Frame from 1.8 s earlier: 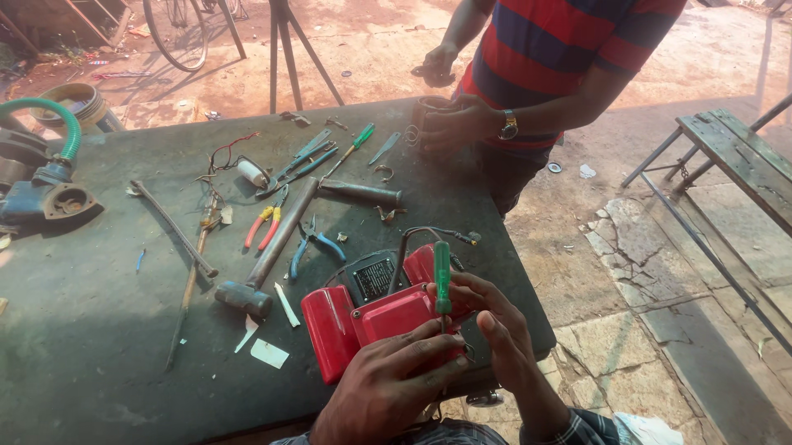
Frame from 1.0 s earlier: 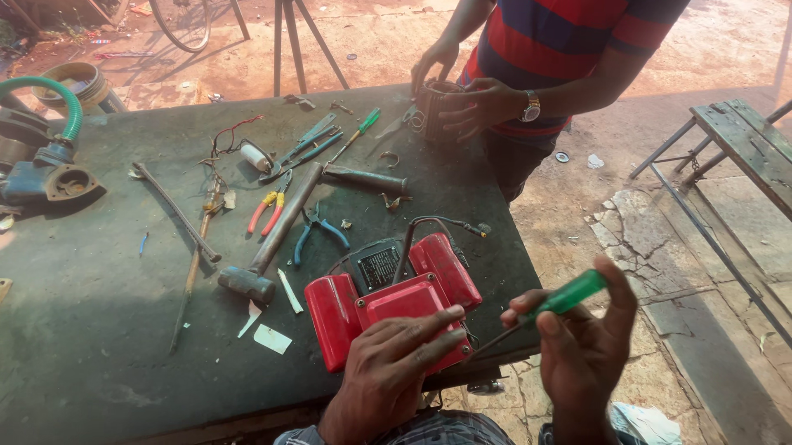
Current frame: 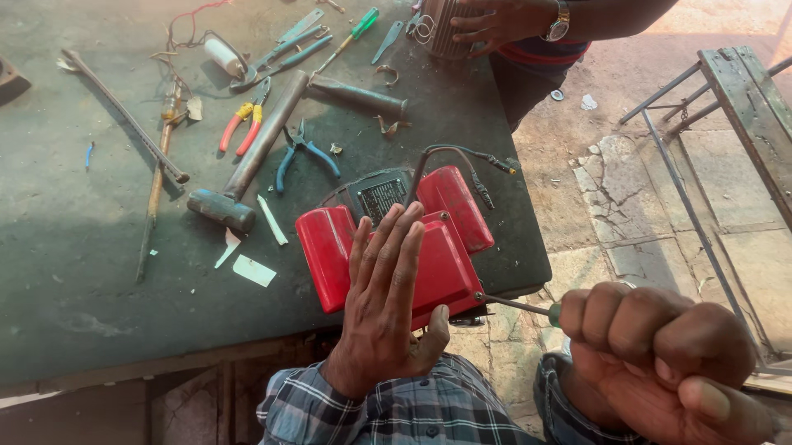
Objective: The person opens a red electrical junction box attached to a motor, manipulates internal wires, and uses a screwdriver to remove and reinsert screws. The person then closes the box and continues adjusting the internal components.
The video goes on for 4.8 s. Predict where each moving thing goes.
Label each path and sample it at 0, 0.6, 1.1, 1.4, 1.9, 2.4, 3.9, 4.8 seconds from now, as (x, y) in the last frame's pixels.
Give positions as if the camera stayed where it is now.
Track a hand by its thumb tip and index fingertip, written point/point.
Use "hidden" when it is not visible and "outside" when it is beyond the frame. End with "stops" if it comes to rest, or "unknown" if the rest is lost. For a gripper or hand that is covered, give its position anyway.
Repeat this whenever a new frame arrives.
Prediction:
green-handled screwdriver: (557, 315) (545, 301) (528, 289) (517, 289) (514, 295) hidden (525, 300) (535, 319)
left hand: (438, 301)/(414, 227) (439, 302)/(418, 230) (440, 302)/(422, 229) (439, 304)/(435, 228) (452, 307)/(448, 230) (509, 320)/(501, 294) (512, 294)/(501, 284) (512, 305)/(502, 289)
right hand: (694, 374)/(666, 367) (676, 352)/(652, 346) (624, 299)/(603, 305) (600, 293)/(601, 311) (573, 276)/(553, 310) (559, 276)/(554, 287) (576, 245)/(552, 279) (566, 294)/(561, 254)

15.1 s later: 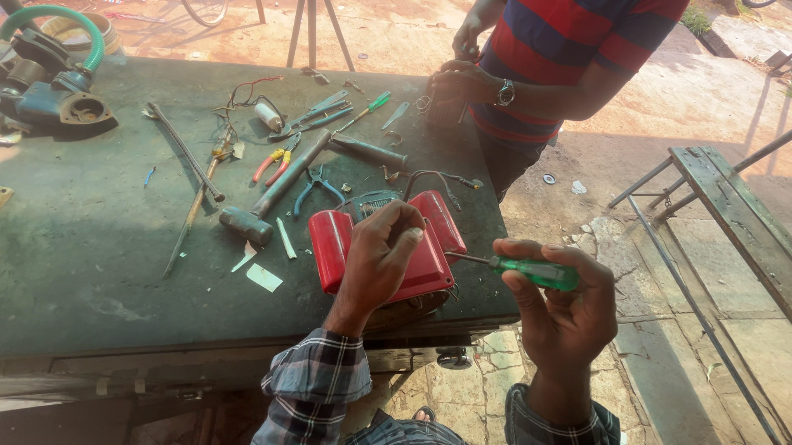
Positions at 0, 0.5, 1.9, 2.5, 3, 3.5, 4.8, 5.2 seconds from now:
green-handled screwdriver: (510, 266) (503, 263) (468, 194) (447, 184) (444, 183) (436, 196) stops
left hand: (415, 228)/(418, 229) (415, 229)/(418, 230) (415, 228)/(418, 228) (417, 229)/(417, 226) (418, 230)/(418, 226) (411, 234)/(413, 233) (399, 238)/(404, 235) (402, 237)/(406, 234)
right hand: (512, 275)/(546, 249) (507, 275)/(538, 247) (471, 190)/(480, 146) (460, 122)/(457, 151) (457, 117)/(465, 149) (451, 133)/(470, 157) (443, 134)/(460, 162) (457, 136)/(467, 165)

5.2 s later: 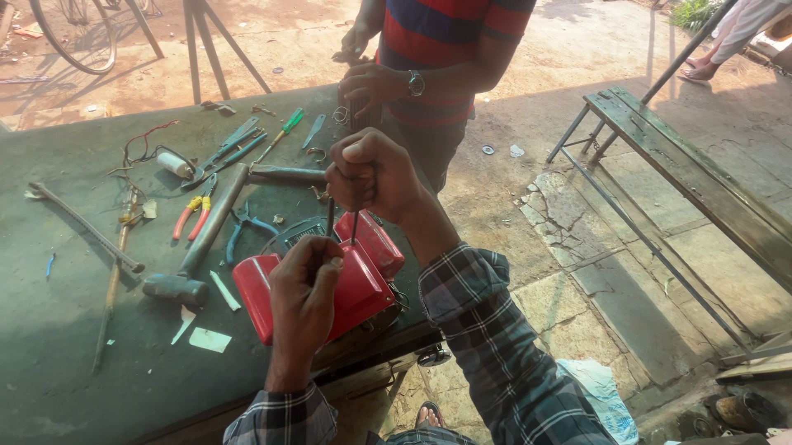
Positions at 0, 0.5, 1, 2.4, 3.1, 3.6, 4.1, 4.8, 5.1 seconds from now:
green-handled screwdriver: (356, 210) (366, 200) (357, 204) (349, 219) (339, 211) (340, 216) (347, 222) (349, 223) (338, 218)
left hand: (333, 259)/(337, 255) (344, 248)/(345, 244) (344, 249)/(344, 244) (344, 255)/(342, 248) (355, 241)/(344, 228) (356, 241)/(346, 236) stops
right hand: (356, 146)/(376, 171) (379, 135)/(380, 154) (355, 136)/(365, 163) (340, 153)/(369, 177) (320, 161)/(325, 197) (321, 168)/(328, 191) (324, 153)/(349, 182) (334, 157)/(361, 185) (327, 176)/(323, 178)

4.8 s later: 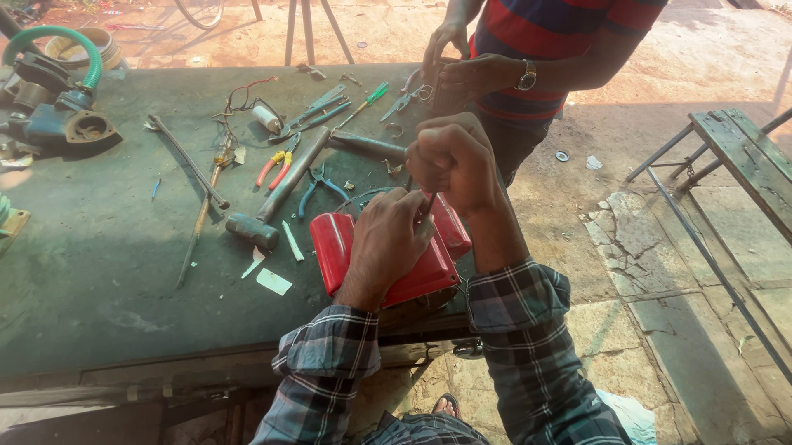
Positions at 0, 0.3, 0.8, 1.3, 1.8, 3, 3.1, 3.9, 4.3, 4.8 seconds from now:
green-handled screwdriver: (432, 198) (427, 189) (428, 184) (441, 183) (439, 182) (440, 186) (435, 187) (451, 183) (461, 185) (487, 186)
left hand: (430, 220)/(420, 214) (430, 218)/(420, 213) (431, 215)/(427, 201) (431, 215)/(424, 207) (431, 216)/(425, 208) (433, 217)/(425, 210) (434, 214)/(427, 206) (452, 215)/(450, 208) (450, 215)/(445, 211) (449, 220)/(443, 214)
right hand: (431, 130)/(452, 162) (427, 145)/(420, 147) (435, 153)/(426, 131) (454, 158)/(448, 130) (453, 174)/(450, 133) (454, 173)/(448, 137) (445, 176)/(441, 135) (472, 155)/(480, 133) (474, 170)/(498, 142) (498, 168)/(522, 154)

